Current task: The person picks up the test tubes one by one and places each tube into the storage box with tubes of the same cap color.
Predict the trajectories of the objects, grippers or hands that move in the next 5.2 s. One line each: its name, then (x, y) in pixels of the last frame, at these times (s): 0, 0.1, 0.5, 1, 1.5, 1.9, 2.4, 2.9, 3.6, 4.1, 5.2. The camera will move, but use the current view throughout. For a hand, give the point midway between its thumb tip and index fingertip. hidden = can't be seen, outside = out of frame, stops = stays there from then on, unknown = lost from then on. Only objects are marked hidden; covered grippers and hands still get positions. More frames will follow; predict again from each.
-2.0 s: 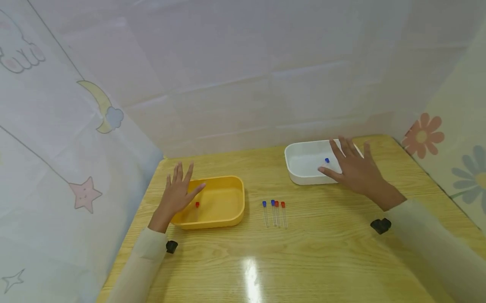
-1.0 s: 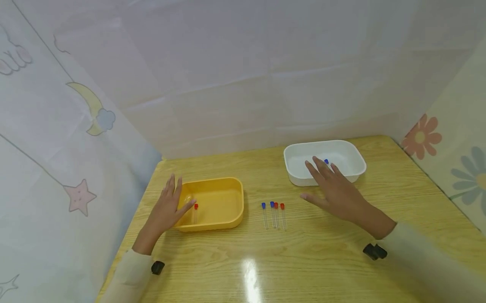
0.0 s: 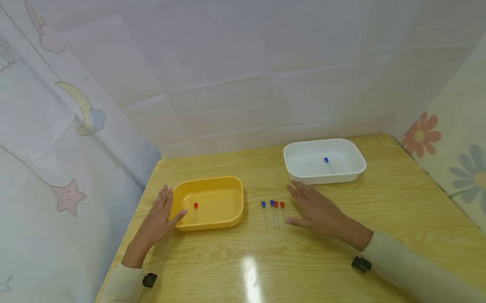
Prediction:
right hand: (292, 204) (292, 205) (289, 209) (288, 213) (288, 214) (287, 215) (287, 215) (286, 214) (287, 215) (287, 214) (283, 211)

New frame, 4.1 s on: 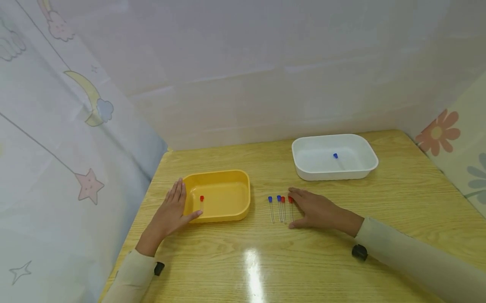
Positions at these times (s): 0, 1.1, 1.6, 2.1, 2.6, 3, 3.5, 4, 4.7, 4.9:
red-capped clear test tube: (292, 210) (287, 206) (280, 203) (270, 201) (262, 197) (256, 195) (248, 193) (239, 192) (228, 192) (225, 192)
right hand: (294, 210) (290, 207) (283, 205) (272, 202) (264, 198) (258, 196) (251, 194) (241, 193) (230, 193) (227, 193)

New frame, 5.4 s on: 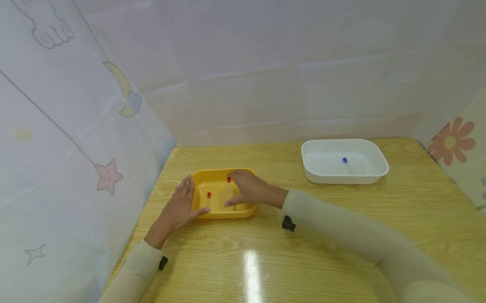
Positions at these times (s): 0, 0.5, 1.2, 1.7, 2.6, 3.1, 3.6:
red-capped clear test tube: (229, 189) (225, 191) (223, 194) (221, 195) (218, 198) stops
right hand: (230, 191) (227, 193) (223, 196) (221, 198) (220, 203) (220, 204) (223, 205)

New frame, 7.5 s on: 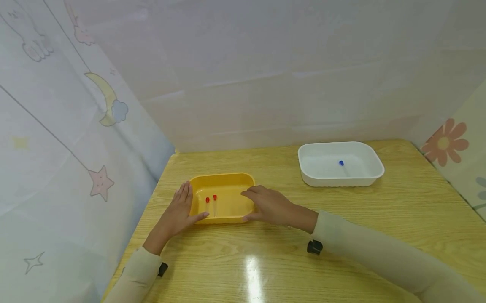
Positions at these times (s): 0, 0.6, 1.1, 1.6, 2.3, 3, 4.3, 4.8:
right hand: (248, 208) (255, 212) (264, 214) (275, 216) (287, 219) (296, 217) stops

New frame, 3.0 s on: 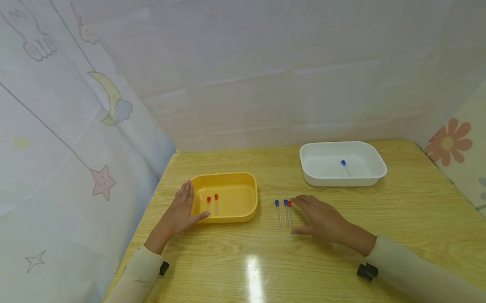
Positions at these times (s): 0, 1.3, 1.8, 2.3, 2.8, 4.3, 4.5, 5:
red-capped clear test tube: (291, 214) (291, 214) (291, 214) (292, 212) (289, 211) (270, 205) (267, 205) (260, 203)
right hand: (297, 217) (295, 215) (295, 215) (295, 214) (293, 211) (273, 206) (270, 205) (263, 204)

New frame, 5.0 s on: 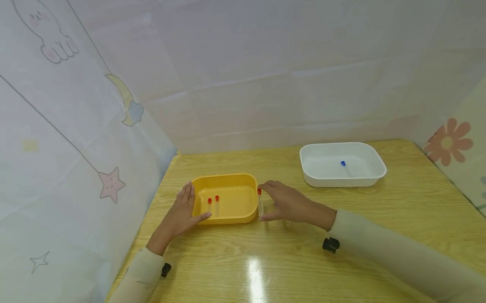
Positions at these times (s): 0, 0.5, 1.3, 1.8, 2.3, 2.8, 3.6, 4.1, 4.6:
red-capped clear test tube: (260, 204) (254, 201) (243, 197) (238, 195) (232, 194) (231, 191) (228, 192) (228, 193) (229, 196)
right hand: (263, 204) (258, 203) (246, 198) (242, 196) (235, 195) (234, 192) (230, 193) (231, 194) (231, 197)

